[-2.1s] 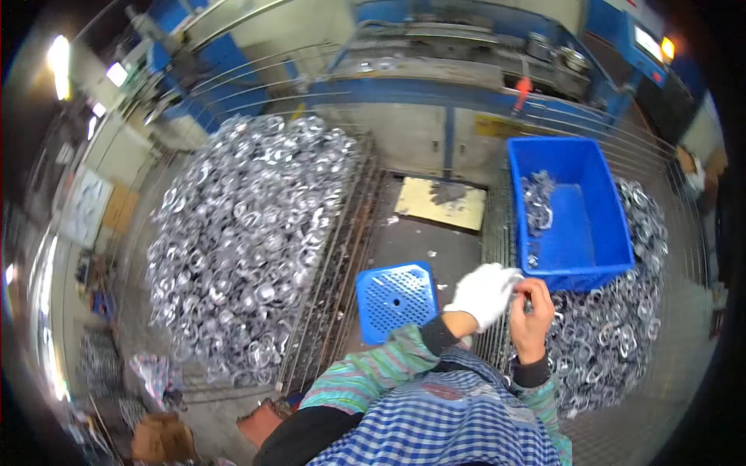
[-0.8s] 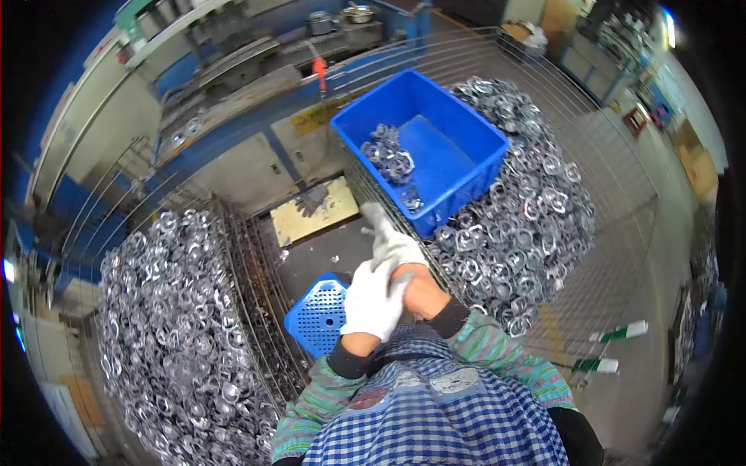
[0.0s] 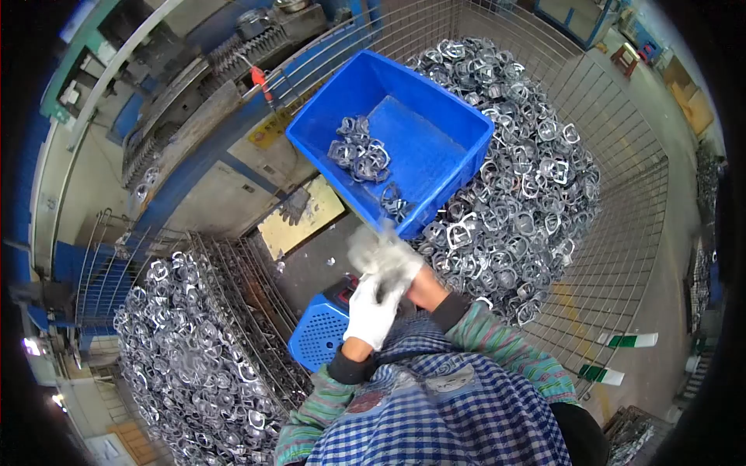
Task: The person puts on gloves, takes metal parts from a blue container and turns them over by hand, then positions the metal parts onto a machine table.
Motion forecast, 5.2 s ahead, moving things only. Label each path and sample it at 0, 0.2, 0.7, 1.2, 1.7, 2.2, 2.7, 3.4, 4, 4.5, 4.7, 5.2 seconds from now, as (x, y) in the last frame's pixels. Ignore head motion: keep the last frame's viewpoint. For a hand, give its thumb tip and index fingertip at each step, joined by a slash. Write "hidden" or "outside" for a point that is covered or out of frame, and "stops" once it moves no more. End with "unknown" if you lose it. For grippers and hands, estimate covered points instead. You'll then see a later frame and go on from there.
left hand: (402, 288)/(393, 277) (413, 249)/(402, 243) (436, 224)/(430, 223) (431, 203)/(426, 200) (354, 154)/(354, 153) (328, 139)/(329, 138) (344, 131)/(348, 128) (358, 128)/(363, 127) (341, 142)/(338, 138) (356, 159)/(358, 161) (362, 162)/(364, 160) (356, 195)/(356, 190)
right hand: (399, 243)/(383, 240) (392, 236)/(387, 217) (404, 209)/(394, 191) (413, 180)/(395, 172) (348, 153)/(346, 145) (324, 137)/(326, 130) (344, 122)/(346, 112) (350, 105)/(347, 101) (326, 148)/(327, 151) (340, 168)/(347, 155) (350, 165)/(348, 162) (378, 145)/(363, 153)

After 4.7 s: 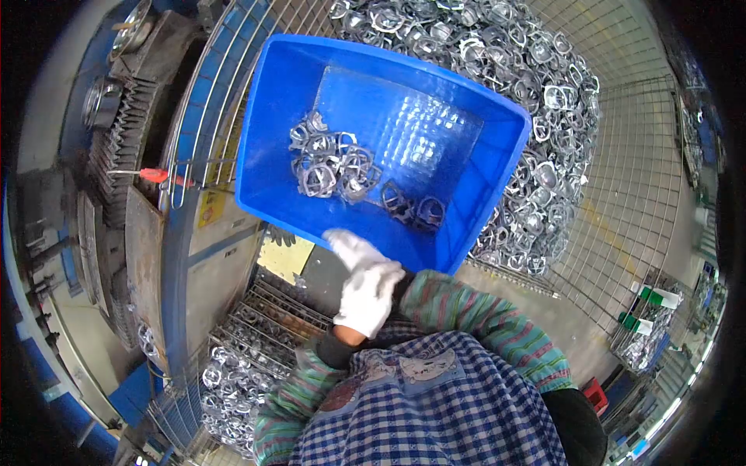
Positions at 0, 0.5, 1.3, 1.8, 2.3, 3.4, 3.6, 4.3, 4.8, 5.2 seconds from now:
silver cast metal frame: (397, 202) (397, 202) (397, 202) (378, 172) (343, 183) (243, 224) (231, 244) (247, 253) (232, 269) (246, 270)
silver cast metal frame: (429, 213) (429, 213) (427, 211) (375, 223) (348, 259) (348, 236) (327, 249) (295, 273) (294, 293) (300, 297)
left hand: (394, 276)/(395, 270) (391, 285)/(387, 280) (386, 297)/(387, 290) (345, 252)/(339, 239) (296, 235)/(312, 213) (191, 259)/(204, 228) (238, 272)/(204, 231) (265, 288)/(258, 262) (265, 320)/(261, 299) (277, 327)/(271, 303)
right hand: (356, 237)/(344, 221) (381, 199)/(358, 203) (415, 216)/(411, 209) (385, 204)/(372, 189) (369, 223)/(339, 214) (383, 203)/(340, 192) (362, 202)/(318, 195) (313, 213)/(276, 212) (325, 252)/(291, 200) (319, 260)/(295, 209)

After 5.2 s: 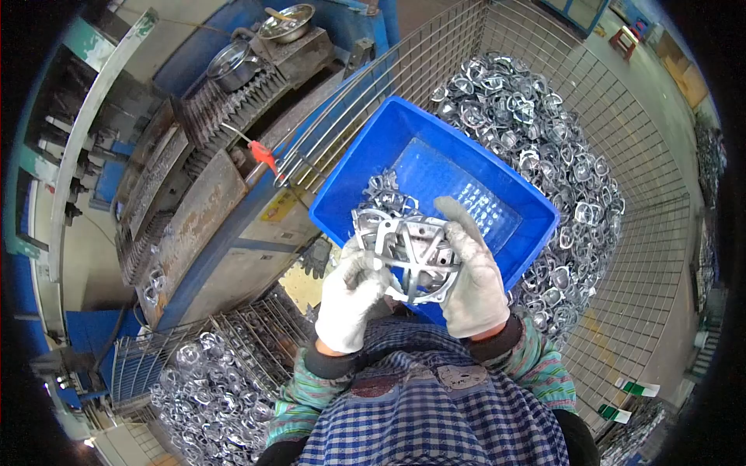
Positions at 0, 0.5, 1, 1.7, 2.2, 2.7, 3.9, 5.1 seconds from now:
silver cast metal frame: (373, 236) (345, 243) (353, 241) (454, 259) (484, 282) (492, 291) hidden hidden
silver cast metal frame: (417, 259) (432, 231) (435, 231) hidden hidden (513, 327) (549, 310) hidden
left hand: (383, 280)/(384, 264) (300, 267)/(317, 234) (322, 242)/(339, 218) (451, 255)/(437, 234) (483, 281)/(479, 254) (484, 282)/(500, 295) (551, 249)/(561, 276) (436, 284)/(428, 247)
right hand: (454, 229)/(439, 205) (477, 207)/(455, 191) (487, 201)/(457, 187) (487, 260)/(463, 231) (493, 293)/(475, 271) (531, 336)/(506, 308) (550, 315)/(554, 313) (438, 247)/(433, 239)

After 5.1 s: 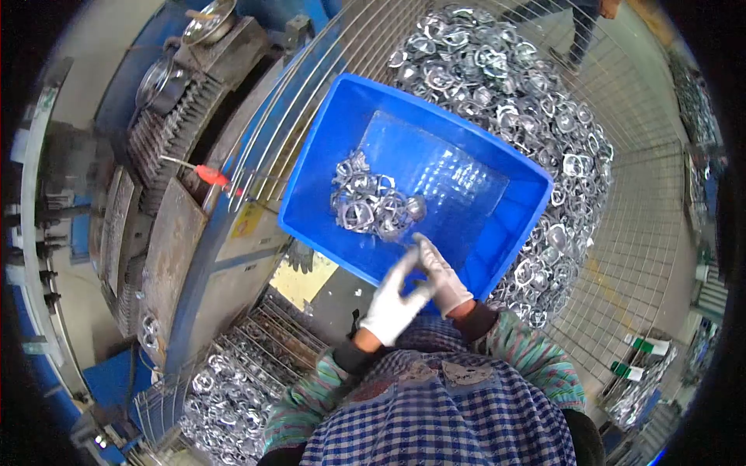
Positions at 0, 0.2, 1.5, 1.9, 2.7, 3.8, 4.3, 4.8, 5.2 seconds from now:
silver cast metal frame: (414, 209) (414, 209) (357, 284) (340, 274) (339, 260) (344, 275) (343, 319) (348, 309) (353, 281)
silver cast metal frame: hidden hidden (384, 223) (380, 227) (395, 239) (357, 283) (342, 288) (344, 285) (356, 275)
silver cast metal frame: hidden hidden hidden hidden hidden hidden (393, 216) (389, 222) (372, 256)
left hand: (426, 290)/(411, 249) (426, 297)/(410, 280) (329, 253)/(346, 253) (298, 259)/(314, 245) (284, 277)/(304, 253) (345, 287)/(317, 256) (332, 292)/(314, 283) (336, 287)/(320, 275) (349, 274)/(329, 258)
right hand: (423, 249)/(415, 235) (392, 240)/(405, 227) (382, 233)/(379, 232) (381, 233)/(379, 233) (425, 211)/(390, 213) (383, 272)/(375, 279) (392, 213)/(394, 202) (388, 216)/(391, 216) (381, 238)/(375, 242)

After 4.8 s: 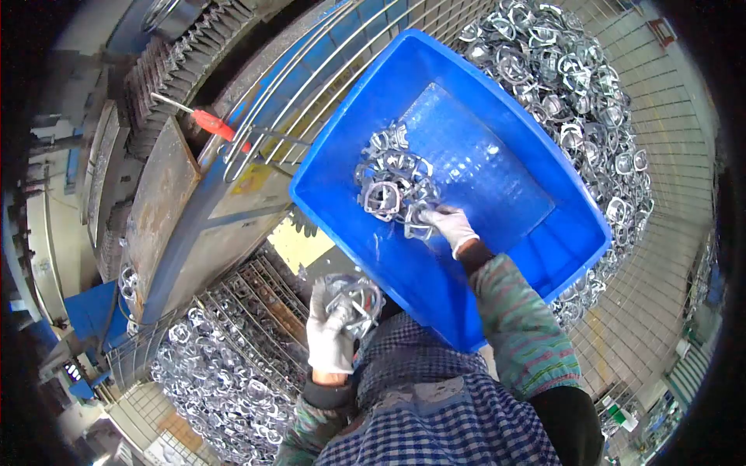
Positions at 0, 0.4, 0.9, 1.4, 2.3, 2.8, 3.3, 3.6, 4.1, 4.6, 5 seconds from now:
silver cast metal frame: (349, 304) (367, 296) (386, 304) (403, 310) (431, 316) (430, 325) (440, 349) (448, 378) (438, 434) (417, 461) outside
silver cast metal frame: (357, 302) (375, 298) (393, 303) (407, 303) (434, 309) (434, 314) (446, 333) (454, 361) (458, 411) (443, 449) (432, 454)
silver cast metal frame: (421, 221) (403, 284) (410, 288) (414, 295) (438, 295) (433, 297) (450, 306) (463, 328) (483, 408) outside outside
left hand: (346, 305)/(328, 279) (368, 299)/(345, 266) (378, 298)/(355, 262) (377, 288)/(386, 270) (400, 305)/(415, 276) (402, 310)/(405, 283) (413, 344)/(385, 292) (434, 371)/(381, 306) (377, 428)/(408, 335) (296, 453)/(414, 367) outside/(379, 406)
right hand: (422, 215)/(424, 214) (422, 268)/(410, 266) (424, 281)/(414, 267) (438, 301)/(433, 277) (465, 291)/(450, 268) (467, 285)/(445, 262) (489, 283)/(448, 260) (520, 303)/(467, 265) (544, 420)/(547, 332) outside/(579, 421) outside/(594, 429)

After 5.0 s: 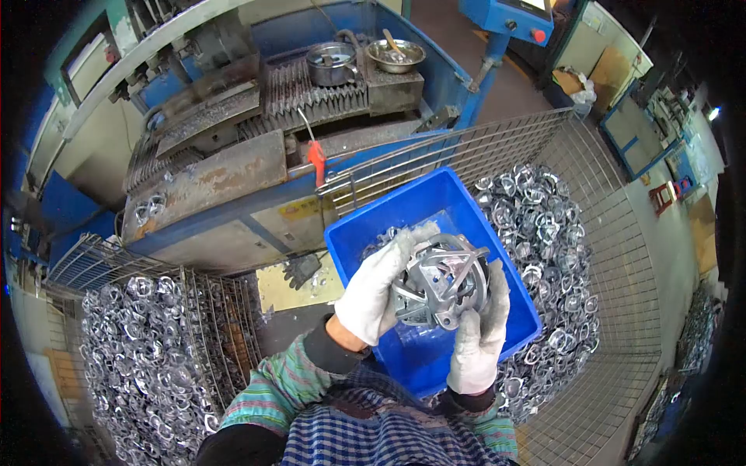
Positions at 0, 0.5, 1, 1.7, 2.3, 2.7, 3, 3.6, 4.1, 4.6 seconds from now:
silver cast metal frame: (424, 294) (417, 289) (418, 287) (422, 286) (423, 272) (410, 287) (409, 288) (456, 320) hidden hidden
silver cast metal frame: (438, 283) (432, 276) (430, 273) (432, 270) (423, 262) (414, 278) (413, 279) (461, 316) hidden hidden
silver cast metal frame: (449, 276) (444, 265) (445, 257) (443, 256) (434, 232) (478, 247) (485, 258) (525, 343) hidden hidden
left hand: (401, 236)/(434, 234) (392, 231)/(421, 224) (395, 234)/(414, 220) (403, 246)/(402, 219) (412, 265)/(394, 236) (407, 279)/(394, 250) (406, 285)/(394, 256) (449, 345)/(460, 297) (488, 396)/(502, 378) (395, 341)/(392, 329)
right hand: (460, 313)/(500, 264) (462, 299)/(490, 253) (474, 282)/(484, 241) (485, 264)/(472, 230) (476, 256)/(477, 232) (520, 232)/(511, 213) (529, 234)/(516, 218) (536, 338)/(547, 327) (540, 371)/(548, 366) (385, 286)/(386, 269)

